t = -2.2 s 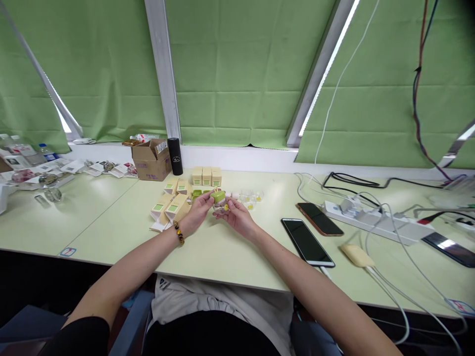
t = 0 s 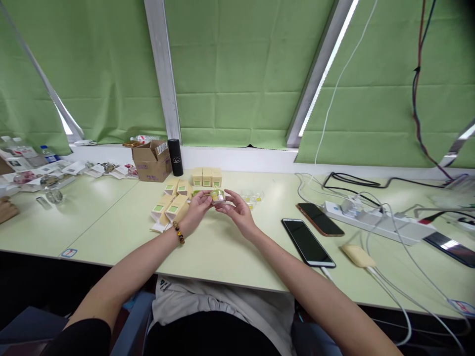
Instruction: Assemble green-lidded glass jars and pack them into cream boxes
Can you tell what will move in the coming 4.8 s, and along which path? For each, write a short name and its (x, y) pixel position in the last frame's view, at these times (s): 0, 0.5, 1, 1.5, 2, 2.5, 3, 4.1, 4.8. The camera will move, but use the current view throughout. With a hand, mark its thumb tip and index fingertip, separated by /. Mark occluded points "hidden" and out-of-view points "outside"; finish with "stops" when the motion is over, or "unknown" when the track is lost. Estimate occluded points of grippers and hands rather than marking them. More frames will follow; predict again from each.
green jar lid: (216, 196) (216, 197) (221, 200) (229, 195) (225, 207) (224, 212) (224, 213) (224, 218) (224, 218)
clear glass jar: (220, 199) (221, 198) (221, 206) (229, 201) (224, 213) (223, 218) (223, 218) (224, 223) (224, 223)
cream box with green label: (176, 207) (176, 207) (176, 207) (176, 207) (176, 207) (176, 207) (178, 215) (229, 189) (228, 207)
left hand: (214, 197)/(213, 193) (214, 199)/(213, 191) (221, 203)/(214, 198) (208, 194)/(208, 192) (199, 187)/(201, 182) (189, 185)/(188, 182) (189, 213)/(181, 198) (222, 196)/(217, 178) (215, 207)/(223, 202)
right hand: (226, 205)/(225, 190) (223, 210)/(226, 193) (219, 210)/(221, 196) (237, 198)/(233, 192) (218, 216)/(224, 203) (216, 222)/(228, 212) (215, 219)/(227, 203) (236, 202)/(230, 191) (233, 207)/(243, 196)

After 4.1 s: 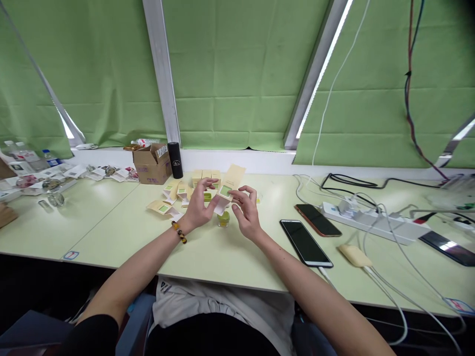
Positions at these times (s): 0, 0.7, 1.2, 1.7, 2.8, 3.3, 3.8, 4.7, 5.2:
cream box with green label: (226, 192) (225, 208) (221, 205) (214, 196) (219, 200) (220, 200) (223, 200) (217, 195) (217, 194)
left hand: (221, 198)/(216, 181) (215, 209)/(222, 204) (217, 213)/(218, 200) (211, 195)/(211, 187) (220, 202)/(220, 192) (220, 202)/(219, 193) (224, 215)/(221, 189) (219, 205)/(214, 193) (219, 202)/(214, 192)
right hand: (235, 203)/(229, 193) (232, 208)/(242, 198) (232, 210)/(241, 198) (228, 210)/(230, 192) (229, 202)/(226, 193) (228, 202)/(226, 194) (230, 200)/(230, 190) (224, 209)/(223, 195) (223, 209)/(224, 194)

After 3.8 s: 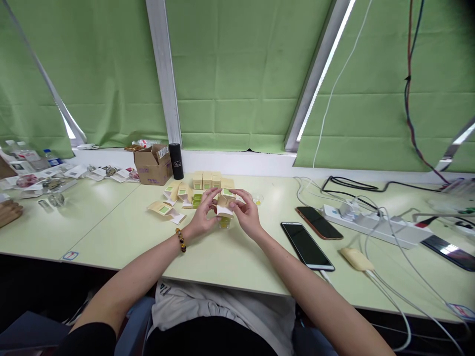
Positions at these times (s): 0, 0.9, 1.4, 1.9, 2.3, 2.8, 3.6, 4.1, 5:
green jar lid: (224, 221) (224, 221) (224, 221) (224, 221) (224, 221) (224, 221) (223, 216) (223, 215) (228, 208)
clear glass jar: (224, 225) (224, 225) (224, 225) (224, 225) (224, 225) (224, 225) (222, 223) (223, 222) (228, 215)
cream box with green label: (224, 201) (221, 196) (220, 195) (221, 197) (220, 196) (217, 188) (206, 197) (211, 209) (212, 213)
left hand: (224, 216)/(222, 190) (219, 206)/(214, 194) (220, 204)/(215, 193) (221, 205)/(219, 194) (220, 204)/(218, 195) (216, 199)/(211, 188) (207, 203)/(203, 192) (209, 215)/(208, 203) (208, 204)/(210, 198)
right hand: (231, 202)/(230, 191) (224, 210)/(223, 197) (223, 211)/(224, 196) (227, 207)/(225, 196) (227, 206)/(224, 196) (227, 211)/(233, 188) (231, 214)/(225, 208) (226, 222)/(223, 213) (229, 214)/(229, 203)

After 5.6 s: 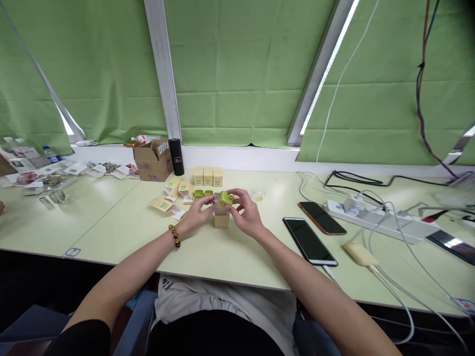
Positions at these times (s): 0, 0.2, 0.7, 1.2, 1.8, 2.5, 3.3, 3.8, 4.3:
green jar lid: (226, 199) (229, 199) (221, 208) (221, 212) (221, 213) hidden hidden hidden hidden
left hand: (216, 206)/(219, 195) (213, 208)/(219, 195) (213, 208)/(219, 195) (213, 209)/(220, 196) (214, 208)/(219, 196) (219, 209)/(214, 198) (216, 210)/(217, 204) (213, 211)/(217, 207) (216, 212)/(216, 213)
right hand: (227, 205)/(230, 192) (228, 206)/(230, 194) (225, 213)/(223, 208) (224, 209)/(222, 211) (231, 201)/(228, 201) (225, 208)/(231, 196) (227, 210)/(227, 203) (228, 212)/(228, 212) (229, 214)/(227, 214)

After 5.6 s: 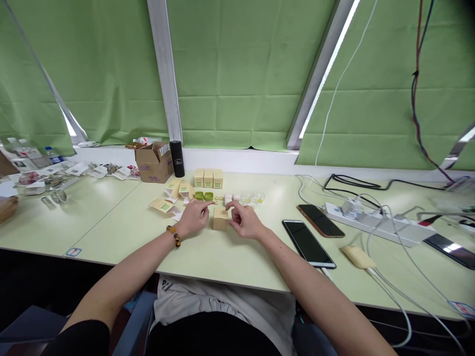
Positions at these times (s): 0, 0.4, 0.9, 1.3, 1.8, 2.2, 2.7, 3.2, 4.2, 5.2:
cream box with green label: (220, 219) (224, 216) (223, 215) (224, 213) (224, 213) (233, 180) (232, 183) (229, 180) (226, 177) (227, 177)
left hand: (208, 210)/(216, 208) (206, 210)/(212, 209) (209, 213)/(215, 216) (208, 212)/(213, 215) (206, 210)/(212, 213) (207, 210)/(212, 212) (207, 211)/(212, 213) (208, 211)/(213, 214) (209, 213)/(214, 216) (198, 201)/(195, 204)
right hand: (232, 222)/(227, 212) (241, 215)/(236, 205) (239, 211)/(235, 202) (240, 212)/(234, 203) (228, 219)/(224, 207) (235, 184)/(235, 175) (236, 186)/(234, 180) (232, 189)/(229, 183) (233, 185)/(231, 179) (220, 221)/(220, 221)

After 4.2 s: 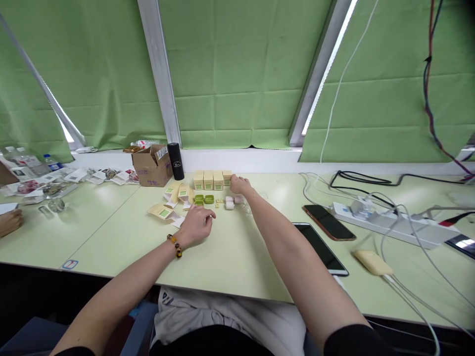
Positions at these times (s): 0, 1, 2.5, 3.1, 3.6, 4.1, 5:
green jar lid: (199, 200) (201, 202) (220, 208) (209, 196) (209, 198) (209, 196) (217, 205)
small yellow piece: (217, 205) (217, 205) (217, 205) (217, 205) (221, 206) (224, 208) (227, 208)
left hand: (210, 218)/(215, 220) (199, 205)/(196, 208) (212, 211)/(230, 210) (213, 203)/(209, 190) (208, 199)/(205, 191) (207, 197)/(210, 192) (216, 209)/(218, 196)
right hand: (235, 186)/(232, 180) (222, 226)/(222, 225) (222, 215)/(223, 210) (229, 212)/(224, 212) (219, 206)/(216, 207) (225, 205)/(227, 205) (231, 205)/(232, 203)

